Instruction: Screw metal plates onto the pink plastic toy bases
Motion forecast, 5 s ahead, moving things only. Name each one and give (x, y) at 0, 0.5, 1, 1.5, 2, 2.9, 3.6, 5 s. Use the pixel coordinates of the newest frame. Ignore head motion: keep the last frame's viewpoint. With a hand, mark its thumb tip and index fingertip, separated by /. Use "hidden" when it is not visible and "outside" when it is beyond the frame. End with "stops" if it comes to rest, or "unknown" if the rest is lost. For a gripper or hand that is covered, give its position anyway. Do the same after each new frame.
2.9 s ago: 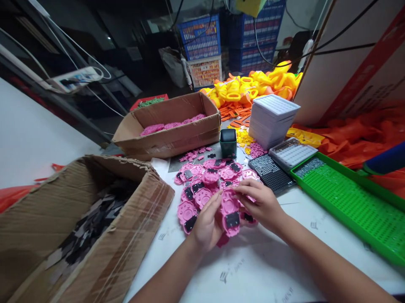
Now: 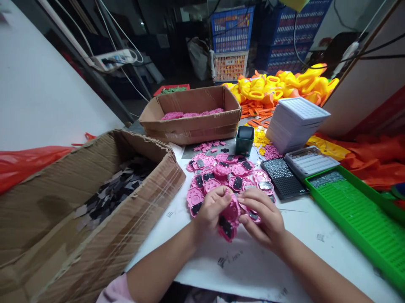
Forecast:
pink toy base with black plate: (229, 217) (229, 218) (226, 211) (236, 203) (280, 191) (323, 230) stops
pink toy base with black plate: hidden hidden hidden hidden hidden (220, 170) (211, 167) (243, 199)
left hand: (232, 194)/(231, 200) (228, 195)/(231, 202) (223, 187)/(226, 195) (226, 201)/(232, 196) (227, 185)/(225, 172) (232, 193)/(229, 173) (217, 174)/(201, 159) (236, 194)/(246, 185)
right hand: (242, 216)/(238, 202) (243, 222)/(238, 205) (242, 216)/(240, 203) (238, 212)/(240, 197) (276, 185)/(272, 185) (271, 152)/(275, 153) (256, 144)/(258, 143) (256, 181)/(255, 171)

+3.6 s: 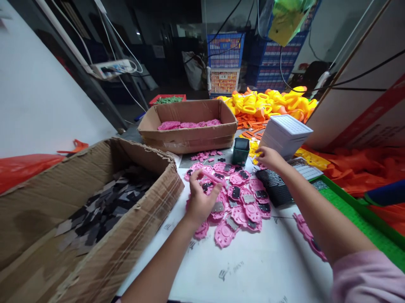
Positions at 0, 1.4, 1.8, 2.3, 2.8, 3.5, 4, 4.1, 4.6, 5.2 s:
pink toy base with black plate: (212, 178) (244, 209) (246, 214) (247, 210) (251, 218) (247, 225) (241, 215) (239, 210) (249, 210) (249, 213)
left hand: (219, 185)/(203, 170) (238, 204)/(246, 195) (242, 214)/(249, 202) (239, 215)/(246, 204) (241, 229)/(245, 215) (227, 240)/(247, 215) (239, 227)/(248, 206) (239, 214)/(244, 195) (241, 206)/(239, 189) (244, 207)/(243, 190)
right hand: (252, 155)/(253, 154) (255, 191)/(253, 182) (256, 196)/(249, 191) (254, 198)/(250, 200) (261, 208)/(260, 209) (205, 164)/(207, 160) (234, 179)/(235, 166) (249, 185)/(248, 176) (250, 199)/(248, 198) (248, 202)/(244, 199)

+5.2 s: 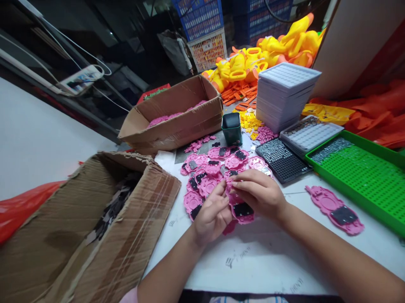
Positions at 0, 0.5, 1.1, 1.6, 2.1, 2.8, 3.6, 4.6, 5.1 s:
pink toy base with black plate: (239, 202) (233, 208) (227, 209) (217, 216) (217, 218) (217, 199) (239, 181) (311, 212) (318, 215)
pink toy base with silver plate: hidden hidden hidden hidden hidden hidden (236, 210) (248, 203) (239, 195)
left hand: (231, 197)/(233, 175) (223, 189)/(225, 195) (223, 192)/(226, 192) (213, 191)/(219, 197) (212, 191)/(221, 198) (213, 183)/(216, 182) (223, 202)/(216, 178) (251, 214)/(262, 205) (237, 202)/(246, 196)
right hand: (237, 190)/(231, 188) (231, 197)/(229, 190) (230, 197)/(233, 196) (232, 205)/(228, 198) (232, 207)/(225, 202) (222, 212)/(222, 192) (254, 184)/(248, 175) (310, 219)/(321, 206) (262, 141)/(265, 142)

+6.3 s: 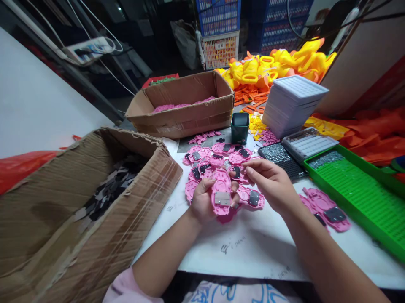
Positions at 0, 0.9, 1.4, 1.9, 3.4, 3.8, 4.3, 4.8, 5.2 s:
pink toy base with silver plate: (221, 194) (234, 201) (233, 204) (230, 202) (233, 207) (235, 213) (226, 214) (231, 220) (225, 218)
left hand: (216, 179)/(231, 174) (237, 182)/(239, 187) (241, 187)/(245, 195) (234, 183)/(242, 186) (233, 193)/(248, 197) (235, 200)/(249, 204) (220, 205)/(250, 202) (228, 213)/(251, 224) (226, 209)/(250, 222)
right hand: (247, 170)/(244, 168) (245, 181)/(244, 184) (248, 187)/(243, 190) (244, 183)/(241, 186) (242, 196)/(237, 196) (242, 197)/(236, 199) (237, 168)/(229, 164) (201, 144)/(204, 140) (203, 137)/(206, 137)

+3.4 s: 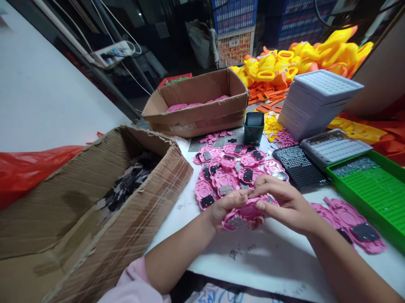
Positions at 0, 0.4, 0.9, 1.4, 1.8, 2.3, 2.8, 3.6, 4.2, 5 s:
pink toy base with silver plate: (246, 213) (247, 220) (229, 220) (228, 224) (216, 224) (244, 207) (258, 200) (247, 208) (245, 209) (241, 209)
left hand: (246, 199)/(261, 203) (248, 206)/(262, 212) (232, 210)/(265, 210) (239, 219)/(264, 233) (238, 214)/(264, 232) (242, 183)/(251, 181) (249, 185)/(253, 182) (244, 185)/(251, 197) (245, 184)/(247, 191) (237, 189)/(242, 196)
right hand: (255, 203)/(250, 201) (255, 203)/(248, 205) (251, 172)/(242, 166) (213, 143)/(215, 139) (214, 136)/(217, 136) (258, 185)/(254, 180) (257, 191)/(249, 187) (254, 195)/(252, 193) (250, 202)/(255, 184) (254, 201)/(250, 192)

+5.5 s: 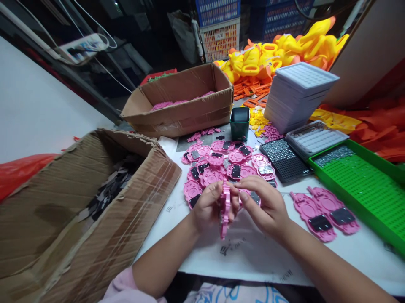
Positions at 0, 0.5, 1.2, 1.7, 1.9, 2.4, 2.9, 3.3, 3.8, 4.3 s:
pink toy base with silver plate: (225, 210) (228, 207) (298, 218) (313, 213) (312, 209) (318, 221) stops
pink toy base with black plate: (251, 199) (251, 199) (251, 199) (251, 199) (252, 201) (250, 207) (233, 188) (218, 182) (218, 177) (220, 181)
left hand: (221, 185)/(232, 196) (223, 182)/(230, 188) (236, 192)/(242, 177) (255, 211)/(257, 193) (254, 206)/(257, 197) (253, 214)/(254, 193) (251, 203)/(232, 183) (224, 176)/(215, 169) (216, 169)/(211, 162) (221, 178)/(211, 172)
right hand: (242, 196)/(235, 190) (241, 197)/(235, 189) (280, 223)/(285, 210) (302, 226)/(309, 211) (305, 218)/(310, 202) (263, 136)/(268, 132) (262, 129)/(266, 127) (246, 162)/(248, 158) (240, 179)/(240, 178) (240, 178)/(240, 177)

